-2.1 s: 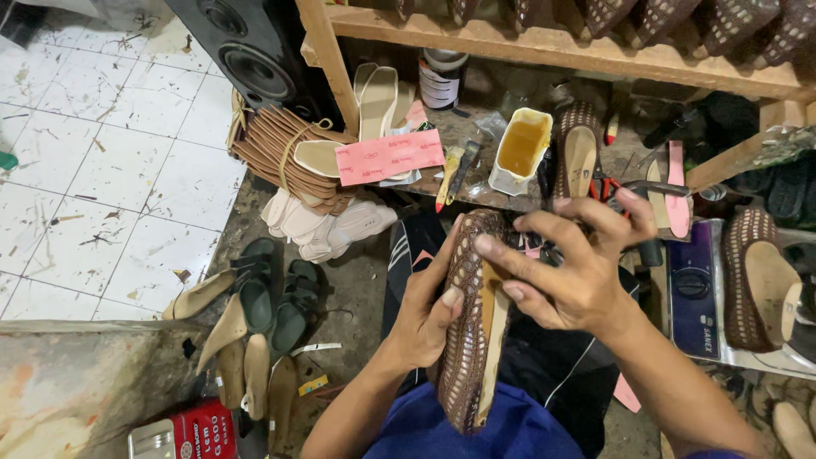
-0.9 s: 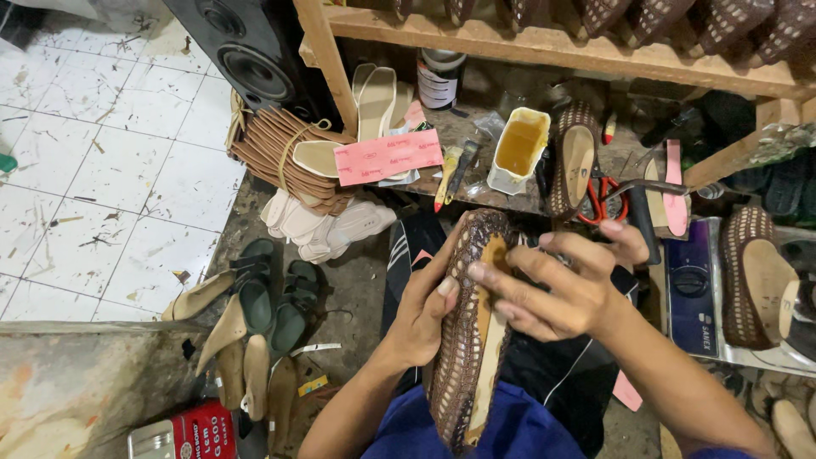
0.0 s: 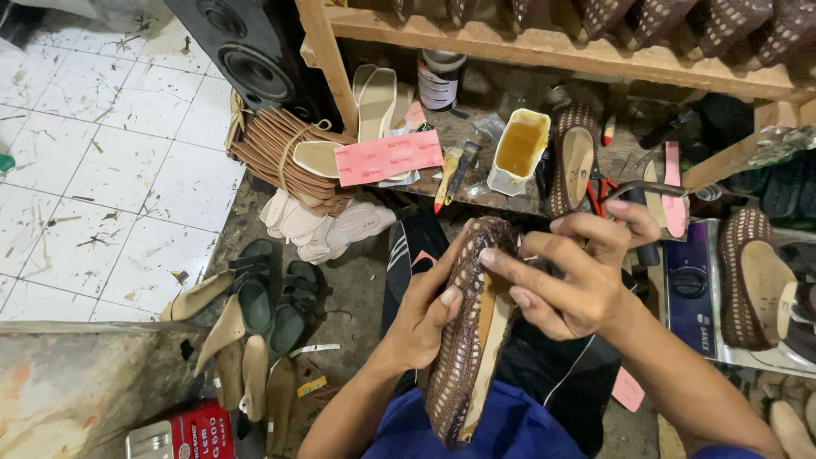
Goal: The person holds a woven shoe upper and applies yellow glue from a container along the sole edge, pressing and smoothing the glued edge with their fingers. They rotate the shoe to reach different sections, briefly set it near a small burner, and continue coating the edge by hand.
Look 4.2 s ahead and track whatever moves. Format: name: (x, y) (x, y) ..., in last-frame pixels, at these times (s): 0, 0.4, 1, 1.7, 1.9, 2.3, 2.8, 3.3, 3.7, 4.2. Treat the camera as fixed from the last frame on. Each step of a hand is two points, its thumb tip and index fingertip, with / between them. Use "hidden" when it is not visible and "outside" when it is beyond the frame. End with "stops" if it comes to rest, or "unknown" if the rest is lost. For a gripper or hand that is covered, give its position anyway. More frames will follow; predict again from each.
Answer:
brown woven shoe on a last: (471, 331) (473, 332) (471, 329) (471, 328) (471, 325) (472, 316) (472, 324) (487, 311) (476, 310) (463, 262)
left hand: (457, 292)/(467, 227) (460, 296)/(468, 229) (465, 297)/(468, 229) (459, 294)/(468, 226) (457, 294)/(468, 226) (441, 286)/(460, 222) (431, 313)/(466, 238) (437, 283)/(463, 216) (407, 258)/(500, 233) (413, 242)/(452, 164)
right hand: (515, 291)/(492, 254) (516, 289)/(492, 253) (520, 293)/(502, 259) (513, 267)/(496, 235) (512, 272)/(494, 237) (520, 293)/(502, 265) (607, 352)/(579, 296) (662, 247)/(650, 202) (634, 273)/(617, 232) (588, 363)/(610, 340)

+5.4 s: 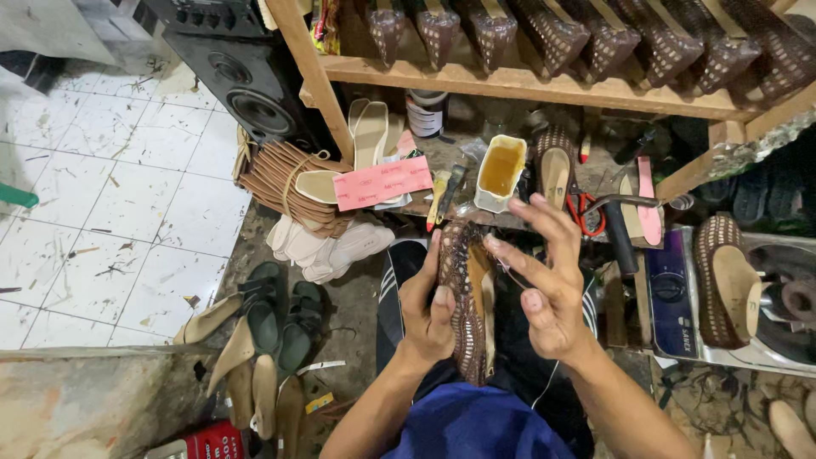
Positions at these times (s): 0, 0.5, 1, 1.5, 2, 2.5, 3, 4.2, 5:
brown woven shoe on a last: (467, 303) (466, 308) (465, 312) (444, 302) (419, 306) (442, 308) (451, 320) (453, 330) (450, 334)
left hand: (444, 287)/(436, 233) (448, 295)/(440, 236) (447, 296)/(441, 238) (377, 249)/(420, 233) (374, 278)/(407, 263) (424, 285)/(414, 233) (436, 307)/(429, 246) (437, 307)/(440, 248) (438, 302)/(444, 244)
right hand: (527, 287)/(494, 239) (497, 286)/(473, 243) (488, 286)/(467, 246) (595, 191)/(538, 187) (513, 198)/(495, 191) (530, 254)/(507, 222) (516, 315)/(469, 250) (505, 318)/(473, 263) (501, 324)/(469, 288)

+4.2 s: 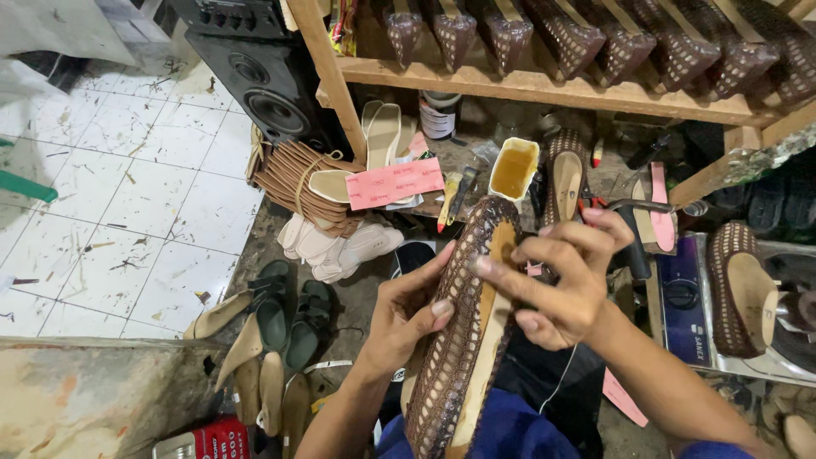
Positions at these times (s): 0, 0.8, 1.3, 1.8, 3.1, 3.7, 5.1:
brown woven shoe on a last: (463, 329) (461, 333) (461, 333) (462, 335) (431, 313) (457, 301) (458, 304)
left hand: (448, 306)/(451, 248) (449, 300)/(455, 243) (451, 307)/(454, 250) (454, 312)/(457, 253) (391, 305)/(421, 275) (432, 297)/(433, 245) (433, 295)/(440, 247)
right hand: (518, 316)/(486, 262) (513, 323)/(481, 287) (521, 292)/(493, 259) (526, 284)/(496, 253) (525, 193)/(508, 184) (516, 291)/(469, 235) (496, 288)/(485, 245)

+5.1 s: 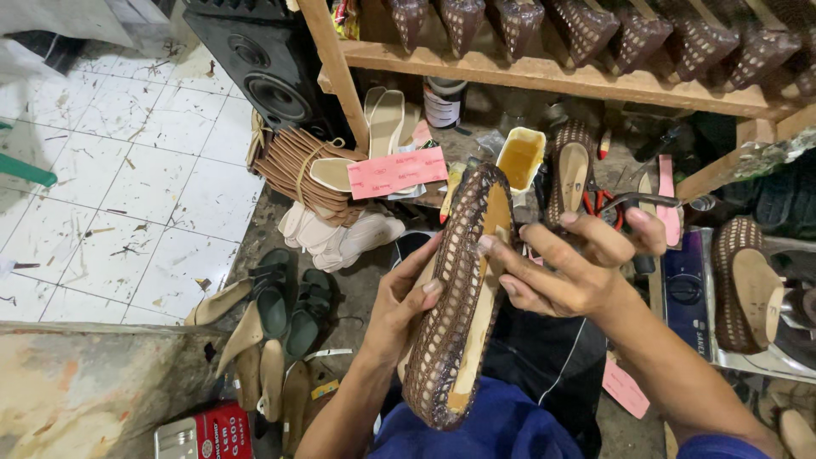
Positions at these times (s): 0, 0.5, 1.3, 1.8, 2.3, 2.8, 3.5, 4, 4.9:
brown woven shoe on a last: (460, 296) (461, 297) (462, 290) (464, 284) (462, 288) (465, 302) (464, 306) (448, 278) (462, 244)
left hand: (435, 287)/(442, 238) (436, 284)/(447, 235) (435, 281)/(445, 229) (435, 277)/(445, 226) (437, 278)/(446, 230) (435, 292)/(454, 239) (436, 299)/(454, 243) (407, 289)/(434, 258) (431, 269)/(440, 215)
right hand: (499, 281)/(489, 237) (510, 303)/(483, 257) (509, 322)/(478, 282) (505, 332)/(474, 297) (504, 306)/(479, 276) (514, 292)/(488, 259) (526, 254)/(502, 225) (540, 153)/(529, 136) (518, 290)/(480, 251)

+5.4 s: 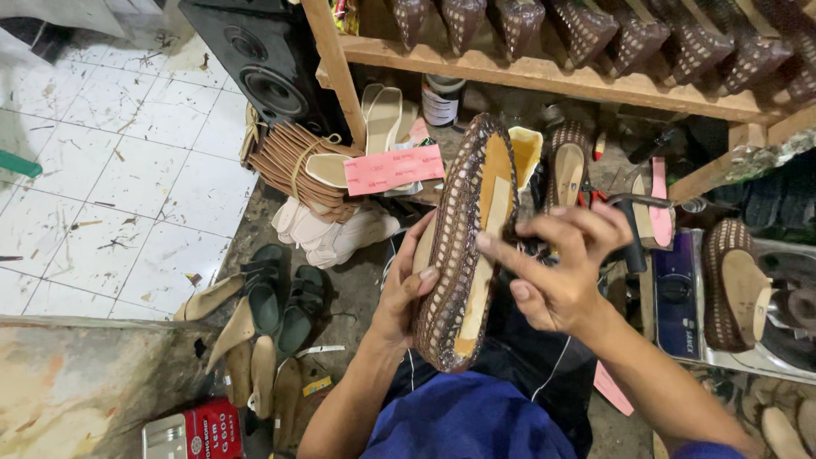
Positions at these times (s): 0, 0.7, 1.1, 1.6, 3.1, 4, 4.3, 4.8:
brown woven shoe on a last: (467, 244) (471, 242) (471, 238) (469, 236) (469, 238) (436, 243) (459, 243) (463, 235)
left hand: (432, 275)/(440, 213) (436, 274)/(445, 211) (436, 264)/(443, 207) (435, 260)/(441, 205) (433, 269)/(442, 208) (403, 275)/(415, 217) (421, 279)/(436, 213) (426, 273)/(437, 209)
right hand: (505, 283)/(484, 236) (509, 307)/(483, 270) (506, 313)/(480, 275) (500, 317)/(477, 286) (492, 307)/(468, 278) (532, 187)/(520, 183) (528, 286)/(491, 240) (503, 314)/(467, 271)

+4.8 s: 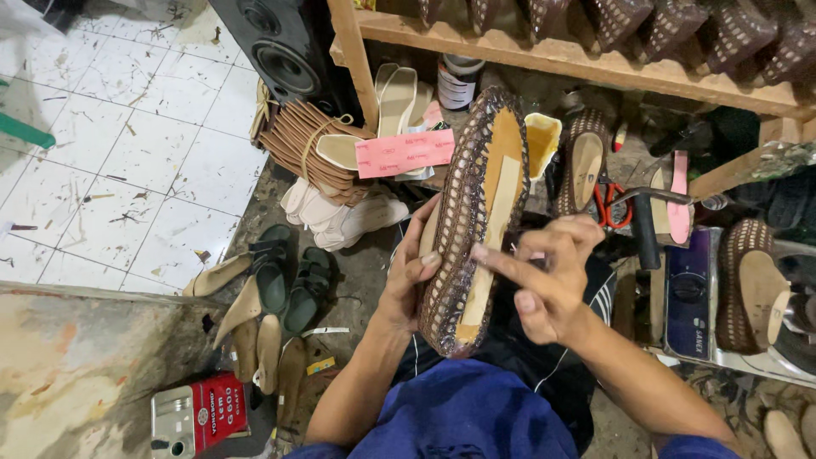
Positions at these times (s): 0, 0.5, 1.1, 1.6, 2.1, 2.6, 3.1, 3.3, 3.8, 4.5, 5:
brown woven shoe on a last: (474, 223) (474, 214) (468, 213) (446, 240) (456, 230) (452, 231) (453, 246) (451, 244) (450, 245) (438, 232) (478, 269)
left hand: (434, 261)/(449, 195) (438, 249)/(448, 189) (430, 244)/(447, 189) (400, 263)/(434, 228) (418, 246)/(442, 217) (410, 248)/(438, 215) (418, 266)/(441, 223) (417, 262)/(442, 223) (414, 261)/(441, 225) (401, 247)/(428, 222) (422, 255)/(477, 254)
right hand: (512, 306)/(477, 260) (496, 327)/(469, 294) (494, 327)/(462, 301) (544, 177)/(520, 155) (516, 209)/(481, 180) (506, 241)/(460, 238) (519, 187)/(482, 170) (517, 206)/(467, 194) (501, 209)/(461, 208) (471, 298)/(429, 297) (633, 246)/(575, 206)

